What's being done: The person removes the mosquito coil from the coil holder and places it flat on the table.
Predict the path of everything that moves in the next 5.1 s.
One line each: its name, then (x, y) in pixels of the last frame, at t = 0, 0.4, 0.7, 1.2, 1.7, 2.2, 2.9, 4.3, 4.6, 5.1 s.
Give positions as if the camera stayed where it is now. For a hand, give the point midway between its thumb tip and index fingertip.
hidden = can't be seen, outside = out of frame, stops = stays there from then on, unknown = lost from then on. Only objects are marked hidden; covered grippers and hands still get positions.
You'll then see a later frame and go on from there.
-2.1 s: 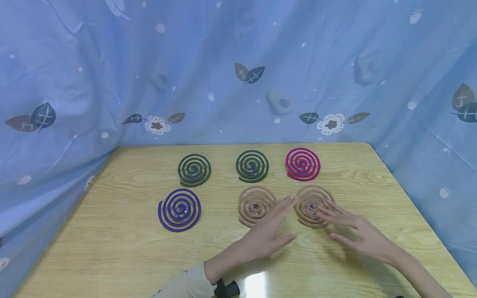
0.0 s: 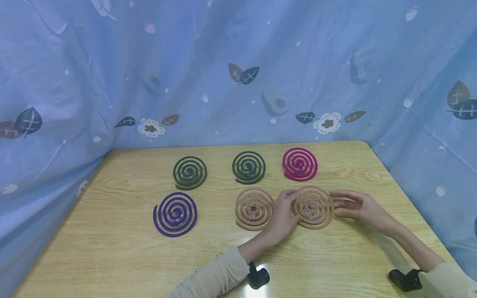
tan mosquito coil: (312, 207) (312, 207) (313, 208) (313, 208) (314, 208) (315, 208) (320, 208) (338, 213) (341, 213) (346, 215)
left hand: (302, 204) (301, 202) (301, 203) (301, 204) (302, 205) (304, 206) (308, 208) (326, 214) (330, 215) (334, 217)

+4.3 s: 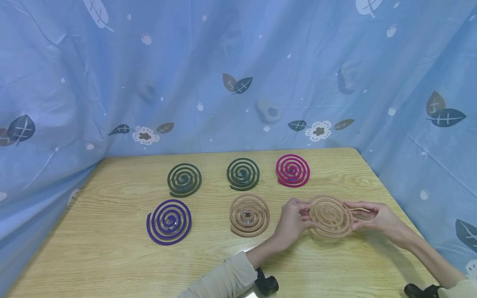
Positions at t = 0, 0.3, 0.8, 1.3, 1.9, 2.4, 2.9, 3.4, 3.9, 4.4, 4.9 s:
tan mosquito coil: (330, 216) (333, 217) (338, 219) (338, 220) (339, 224) (342, 227) stops
left hand: (319, 218) (322, 219) (326, 221) (328, 219) (329, 225) (331, 227) (331, 228) (330, 228) (329, 232) (326, 236) (324, 236)
right hand: (351, 216) (354, 216) (358, 218) (359, 220) (361, 224) (363, 227) (364, 230) (363, 230) stops

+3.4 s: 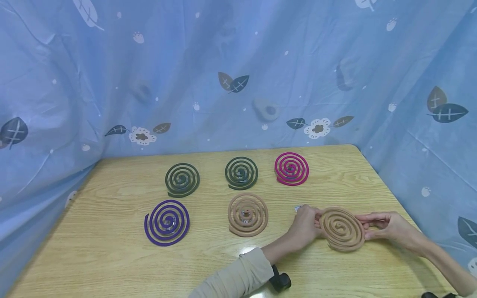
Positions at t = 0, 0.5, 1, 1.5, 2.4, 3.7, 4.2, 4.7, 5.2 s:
left hand: (330, 227) (328, 231) (325, 235) (323, 235) (324, 234) (297, 176) (289, 164) (283, 161) (280, 164)
right hand: (363, 229) (362, 229) (362, 231) (360, 230) (359, 229) (344, 185) (326, 172) (320, 166) (318, 167)

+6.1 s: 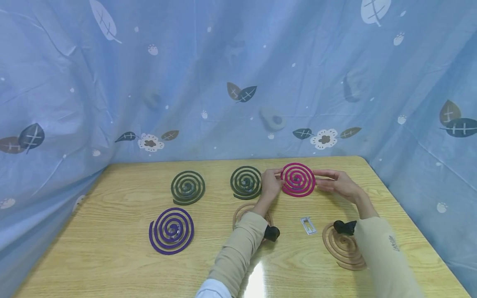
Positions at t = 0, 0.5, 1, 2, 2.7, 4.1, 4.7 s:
pink mosquito coil: (297, 180) (298, 180) (300, 178) (302, 177) (304, 179) (312, 182) (319, 184)
left hand: (285, 176) (284, 177) (288, 175) (290, 176) (292, 177) (301, 180) (308, 183)
right hand: (318, 178) (316, 179) (318, 178) (320, 177) (322, 179) (331, 182) (338, 185)

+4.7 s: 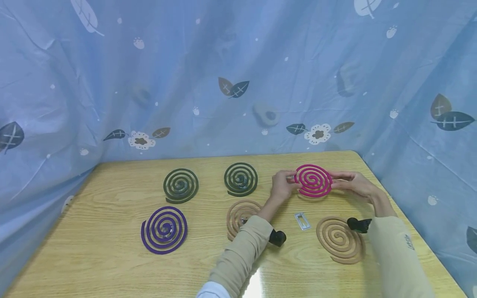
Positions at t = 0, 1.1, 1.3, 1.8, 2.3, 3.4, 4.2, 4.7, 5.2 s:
pink mosquito coil: (313, 180) (324, 184) (325, 185) (325, 186) stops
left hand: (302, 179) (313, 182) (313, 183) (313, 186) stops
right hand: (332, 181) (344, 183) (344, 184) (344, 187) stops

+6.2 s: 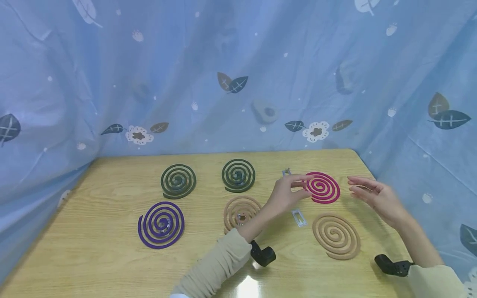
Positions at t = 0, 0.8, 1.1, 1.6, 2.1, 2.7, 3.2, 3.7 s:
left hand: (314, 186) (252, 209) (231, 215) (226, 216) (223, 216) (225, 215) stops
right hand: (354, 186) (313, 216) (288, 224) (271, 213) (268, 214) (264, 218) stops

